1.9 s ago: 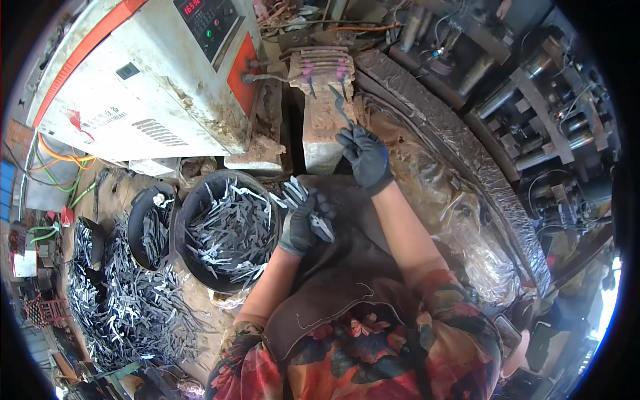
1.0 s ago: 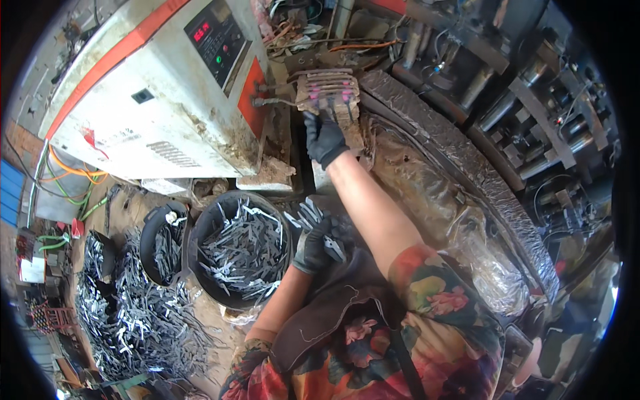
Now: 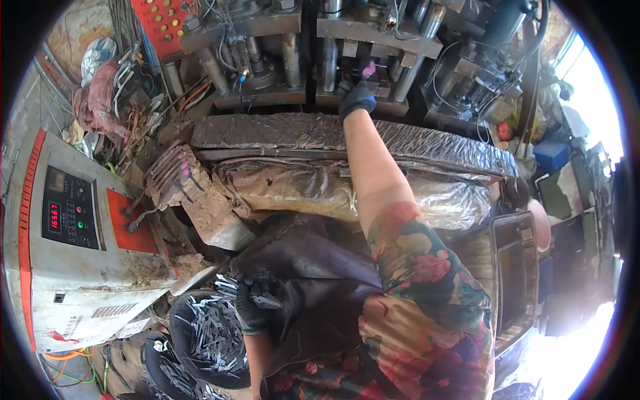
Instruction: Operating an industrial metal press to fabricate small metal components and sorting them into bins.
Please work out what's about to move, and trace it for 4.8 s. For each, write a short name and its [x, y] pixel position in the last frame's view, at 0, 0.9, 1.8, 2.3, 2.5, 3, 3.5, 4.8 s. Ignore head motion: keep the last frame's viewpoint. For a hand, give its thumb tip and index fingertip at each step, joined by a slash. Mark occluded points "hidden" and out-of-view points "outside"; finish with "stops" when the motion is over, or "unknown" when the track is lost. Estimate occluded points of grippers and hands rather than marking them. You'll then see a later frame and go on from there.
bunch of flat steel blanks: [246, 292] [256, 289] [247, 284] [251, 284] [287, 284] [284, 286] [247, 296] [250, 290]
curved steel blank 4: hidden hidden hidden hidden hidden hidden [207, 251] [170, 202]
left hand: [246, 282]/[245, 279] [247, 273]/[252, 277] [243, 267]/[249, 269] [267, 266]/[269, 266] [290, 267]/[288, 255] [290, 280]/[296, 262] [247, 287]/[244, 283] [252, 284]/[255, 283]
right hand: [367, 79]/[354, 77] [416, 157]/[408, 151] [473, 100]/[467, 101] [502, 174]/[497, 176] [368, 181]/[363, 183] [274, 253]/[269, 250] [248, 231]/[241, 235] [208, 175]/[208, 190]

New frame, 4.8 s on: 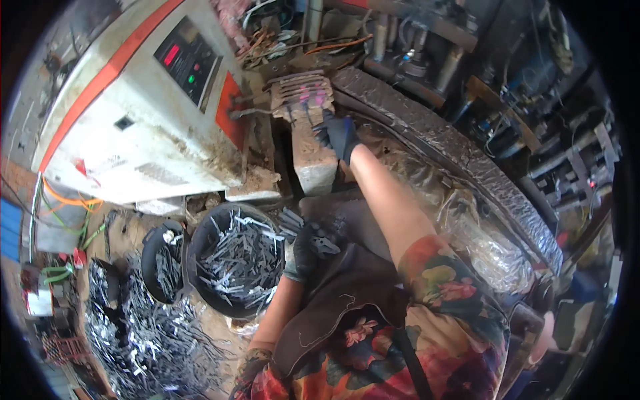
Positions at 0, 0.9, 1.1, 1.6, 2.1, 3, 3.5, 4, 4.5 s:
bunch of flat steel blanks: [306, 232] [305, 234] [305, 235] [310, 233] [310, 233] [327, 221] [342, 239] [311, 238] [308, 233]
curved steel blank 2: [322, 104] [555, 181] [556, 186] [557, 185] hidden hidden hidden hidden hidden
curved steel blank 5: hidden hidden hidden hidden hidden hidden hidden [329, 163] [318, 120]
left hand: [312, 228]/[316, 228] [304, 213]/[305, 220] [307, 214]/[309, 220] [311, 212]/[314, 219] [311, 217]/[316, 222] [331, 220]/[339, 216] [354, 240]/[354, 223] [324, 233]/[318, 217] [319, 234]/[318, 223]
right hand: [327, 115]/[319, 126] [548, 182]/[543, 181] [553, 202]/[549, 199] [520, 249]/[511, 261] [503, 161]/[491, 159] [537, 239]/[539, 235] [362, 212]/[360, 210] [368, 174]/[353, 178] [338, 141]/[326, 142]

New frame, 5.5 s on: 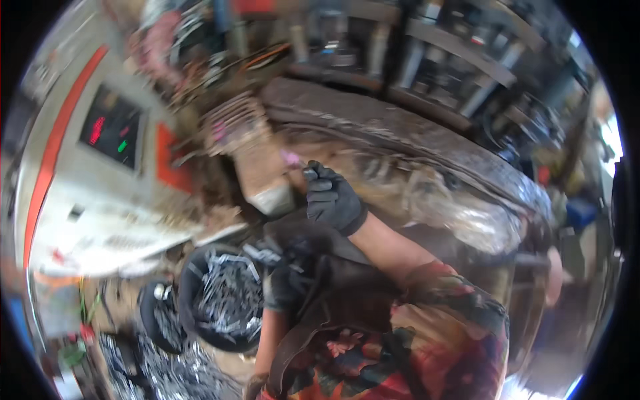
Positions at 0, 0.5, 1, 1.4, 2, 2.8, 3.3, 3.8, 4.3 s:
bunch of flat steel blanks: [275, 262] [282, 260] [281, 258] [285, 257] [286, 260] [288, 255] [325, 231] [324, 244] [319, 255]
curved steel blank 3: [297, 163] [443, 80] [445, 83] [452, 85] [452, 85] hidden hidden hidden hidden
left hand: [287, 259]/[296, 253] [286, 252]/[294, 249] [285, 251]/[293, 248] [292, 250]/[296, 247] [288, 246]/[294, 245] [290, 241]/[294, 246] [327, 222]/[331, 219] [329, 244]/[334, 228] [329, 267]/[336, 252]
right hand: [325, 162]/[314, 165] [432, 82]/[425, 85] [436, 85]/[432, 86] [443, 156]/[435, 159] [445, 192]/[440, 194] [536, 134]/[525, 135] [539, 214]/[542, 217] [331, 207]/[330, 211] [326, 178]/[321, 180]

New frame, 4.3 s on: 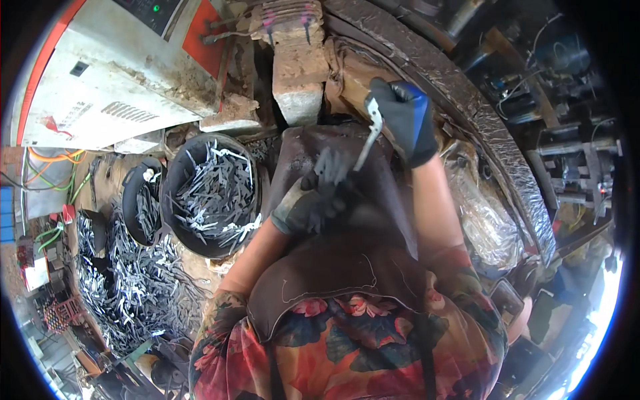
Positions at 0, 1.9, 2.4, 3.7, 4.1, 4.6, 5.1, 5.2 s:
bunch of flat steel blanks: [329, 175] [273, 161] [284, 159] [282, 156] [280, 159] [275, 158] [276, 147] [266, 154]
curved steel blank 4: [269, 31] hidden [567, 179] [567, 179] hidden hidden hidden hidden
left hand: [334, 191]/[347, 180] [291, 170]/[290, 162] [286, 147]/[294, 148] [286, 146]/[295, 149] [288, 149]/[294, 150] [279, 149]/[286, 153] [282, 141]/[287, 144] [279, 143]/[286, 143]
right hand: [368, 97]/[362, 98] [336, 104]/[333, 107] [556, 174]/[550, 168] [515, 225]/[509, 236] [510, 143]/[502, 136] [505, 85]/[503, 78] [532, 278]/[531, 275] [533, 242]/[531, 235]

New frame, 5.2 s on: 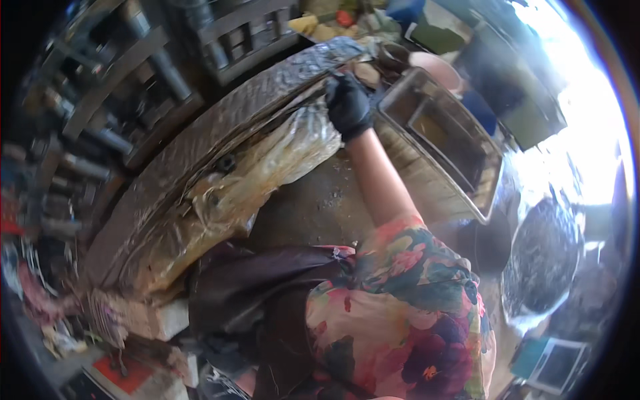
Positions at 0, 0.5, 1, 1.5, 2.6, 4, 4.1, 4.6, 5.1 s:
bunch of flat steel blanks: [210, 347] [204, 335] [216, 339] [217, 346] stops
curved steel blank 5: hidden [113, 302] [113, 302] [113, 302] [113, 302] [129, 140] [146, 97] [152, 94] [143, 105]
curved steel blank 7: hidden hidden hidden hidden [140, 329] [117, 322] stops
left hand: [203, 335]/[204, 330] [205, 335]/[193, 323] [216, 332]/[204, 324] [212, 341]/[204, 329] [213, 339]/[210, 336] [215, 341]/[214, 337] [215, 338]/[213, 334] stops
right hand: [337, 82]/[330, 82] [201, 296]/[199, 297] [198, 318]/[189, 311] [208, 329]/[205, 327] [160, 319]/[162, 326] [147, 146]/[148, 156] [154, 105]/[153, 117] [158, 99]/[155, 106] [222, 180]/[227, 181]

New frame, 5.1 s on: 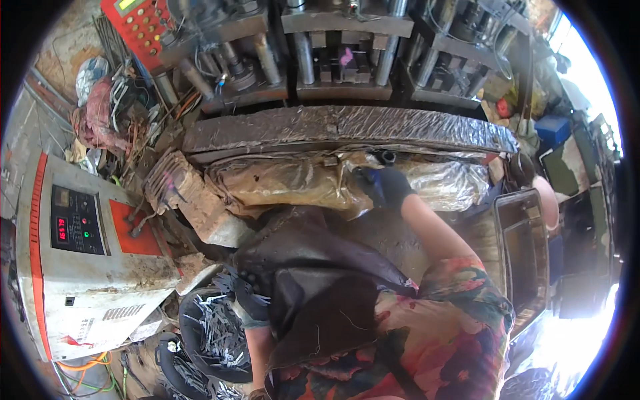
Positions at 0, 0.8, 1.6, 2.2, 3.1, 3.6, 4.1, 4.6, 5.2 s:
bunch of flat steel blanks: [243, 288] [241, 275] [259, 259] [250, 274] [237, 278] [234, 281] [234, 277] stops
curved steel blank 6: [173, 187] [173, 187] [173, 187] [173, 187] [173, 187] [173, 187] [195, 202] [456, 91] [448, 72]
curved steel blank 8: hidden hidden hidden [255, 253] [189, 199] [185, 187] [188, 183] [193, 177] [193, 177]
left hand: [241, 278]/[244, 273] [239, 271]/[243, 266] [267, 255]/[262, 239] [254, 268]/[252, 255] [240, 274]/[238, 266] [238, 277]/[236, 269] [236, 275]/[243, 266] [240, 272]/[243, 266] [239, 270]/[240, 262]
right hand: [368, 166]/[367, 169] [476, 93]/[475, 88] [290, 209]/[287, 220] [266, 214]/[262, 222] [217, 207]/[213, 213] [200, 186]/[202, 203] [216, 205]/[211, 214] [443, 105]/[432, 109] [438, 82]/[436, 84]

